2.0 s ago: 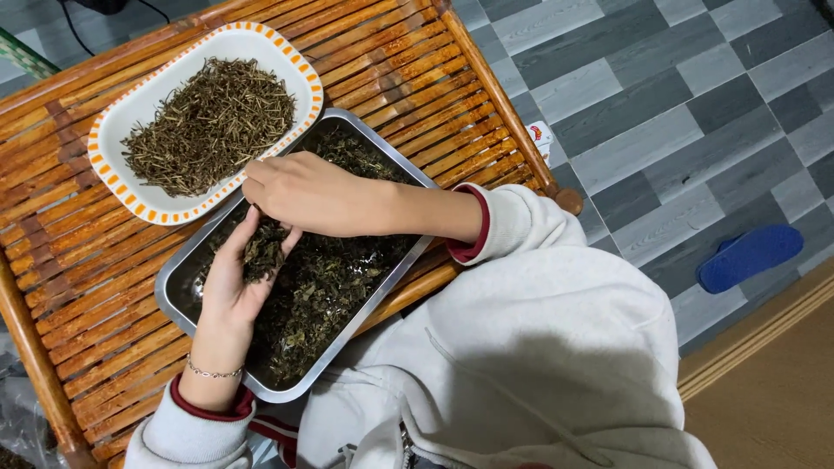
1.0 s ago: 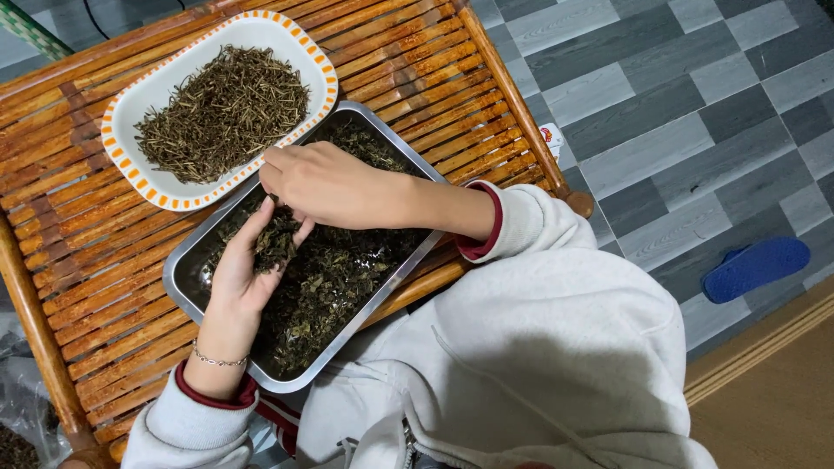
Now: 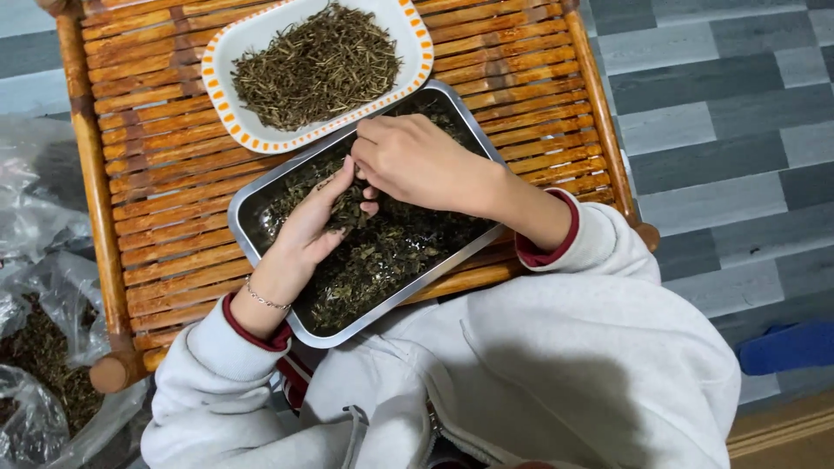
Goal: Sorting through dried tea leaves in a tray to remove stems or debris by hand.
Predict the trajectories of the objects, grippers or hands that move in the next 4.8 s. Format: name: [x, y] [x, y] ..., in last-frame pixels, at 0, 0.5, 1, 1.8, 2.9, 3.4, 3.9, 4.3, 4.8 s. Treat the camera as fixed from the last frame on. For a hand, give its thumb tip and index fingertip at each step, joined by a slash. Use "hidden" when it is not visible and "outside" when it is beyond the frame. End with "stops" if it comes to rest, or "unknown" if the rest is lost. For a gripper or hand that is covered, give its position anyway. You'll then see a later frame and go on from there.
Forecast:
left hand: [351, 157]/[365, 173] [356, 165]/[370, 170] [362, 171]/[373, 178] [349, 162]/[372, 157] [361, 164]/[376, 169] [363, 169]/[376, 172] [364, 169]/[377, 174] [363, 167]/[375, 171] [360, 168]/[371, 170]
right hand: [362, 163]/[376, 166] [361, 160]/[378, 163] [363, 163]/[366, 162] [357, 148]/[359, 151] [366, 156]/[372, 161] [367, 158]/[374, 166] [365, 159]/[375, 172] [370, 157]/[372, 169] [363, 156]/[367, 168]

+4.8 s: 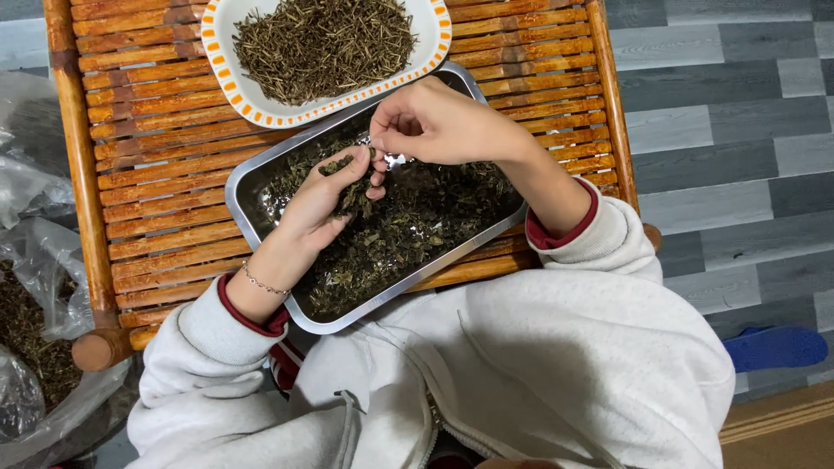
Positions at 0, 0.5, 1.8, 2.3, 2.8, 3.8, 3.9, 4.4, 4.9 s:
left hand: [370, 153]/[381, 156] [368, 153]/[378, 158] [362, 143]/[375, 155] [362, 139]/[378, 157] [367, 140]/[380, 159] [365, 147]/[383, 167] [367, 148]/[385, 169] [366, 146]/[384, 165] [369, 155]/[380, 173]
right hand: [376, 141]/[379, 154] [368, 143]/[369, 153] [365, 135]/[375, 143] [365, 138]/[373, 144] [374, 142]/[380, 145] [376, 160]/[379, 154] [378, 162]/[381, 155] [372, 157]/[376, 155] [370, 167]/[372, 159]

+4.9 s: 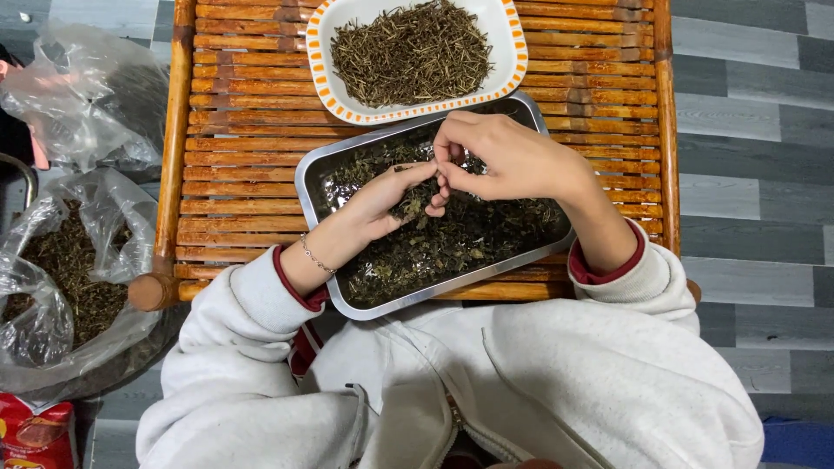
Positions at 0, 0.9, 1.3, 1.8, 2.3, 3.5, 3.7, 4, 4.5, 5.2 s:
handful of dried tea leaves: [416, 201] [414, 203] [415, 202] [412, 191] [407, 183] stops
left hand: [439, 162]/[445, 181] [440, 164]/[440, 180] [441, 164]/[443, 179] [430, 144]/[448, 164] [415, 136]/[442, 147] [410, 136]/[441, 153] [411, 138]/[440, 160] [415, 139]/[437, 166] [417, 140]/[427, 163] [420, 147]/[454, 155]
right hand: [444, 171]/[447, 164] [432, 164]/[444, 161] [432, 165]/[445, 165] [456, 87]/[461, 89] [466, 80]/[465, 75] [419, 196]/[416, 174] [411, 180]/[411, 170] [411, 184]/[412, 175] [414, 186]/[411, 176] [424, 186]/[432, 189]

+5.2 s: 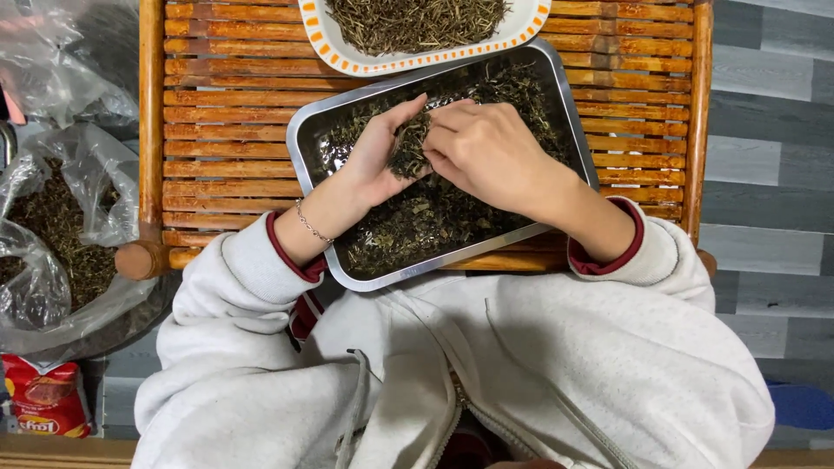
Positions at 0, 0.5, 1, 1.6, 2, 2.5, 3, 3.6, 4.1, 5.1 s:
left hand: [426, 101]/[463, 111] [424, 97]/[458, 103] [420, 94]/[469, 92] [429, 96]/[448, 113] [431, 96]/[454, 112] [434, 101]/[460, 107] [430, 99]/[464, 105] [427, 98]/[459, 101] [414, 85]/[462, 107] [420, 86]/[453, 104]
right hand: [430, 147]/[438, 151] [438, 106]/[438, 106] [458, 56]/[459, 56] [423, 133]/[427, 130] [434, 125]/[428, 126] [440, 105]/[440, 107] [447, 100]/[433, 92] [437, 100]/[427, 100] [431, 138]/[433, 132] [431, 125]/[415, 111]

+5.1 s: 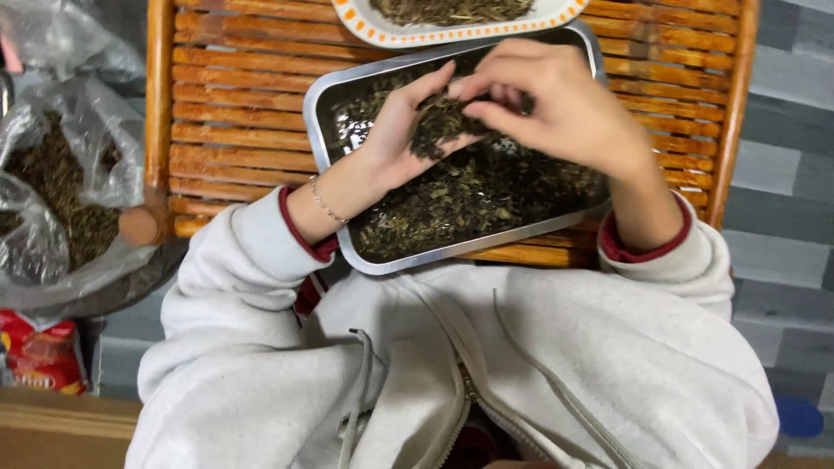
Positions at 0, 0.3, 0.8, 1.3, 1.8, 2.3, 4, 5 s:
left hand: [455, 64]/[487, 86] [442, 57]/[500, 67] [439, 54]/[488, 85] [436, 52]/[482, 106] [440, 54]/[482, 101] [447, 59]/[497, 99] [454, 66]/[510, 59] [451, 67]/[504, 86]
right hand: [466, 108]/[451, 91] [477, 92]/[477, 83] [446, 111]/[440, 88] [440, 113]/[442, 96] [444, 113]/[447, 97] [462, 94]/[467, 98] [516, 46]/[511, 43] [488, 88]/[480, 85]

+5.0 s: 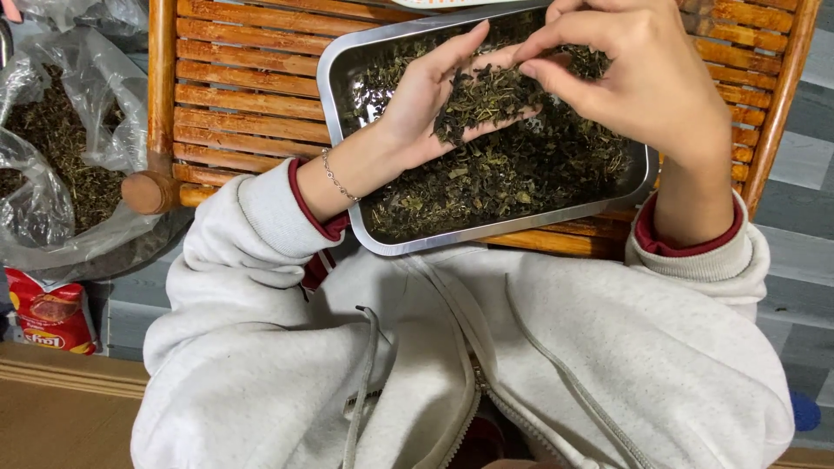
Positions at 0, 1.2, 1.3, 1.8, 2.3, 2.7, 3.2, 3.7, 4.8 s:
handful of dried tea leaves: [485, 100] [482, 111] [483, 112] [485, 107] [481, 106] [475, 108] [466, 115] [464, 108] [465, 107]
left hand: [486, 30]/[544, 55] [503, 84]/[549, 68] [503, 86]/[550, 68] [497, 73]/[543, 53] [490, 53]/[527, 64] [484, 110]/[541, 65] [499, 97]/[528, 59] [495, 75]/[528, 61] [495, 72]/[517, 69]
right hand: [525, 56]/[516, 52] [518, 84]/[521, 74] [518, 88]/[525, 80] [553, 32]/[542, 48] [528, 42]/[529, 46] [520, 102]/[517, 94] [501, 111]/[501, 101] [491, 105]/[491, 97] [491, 112]/[494, 105]

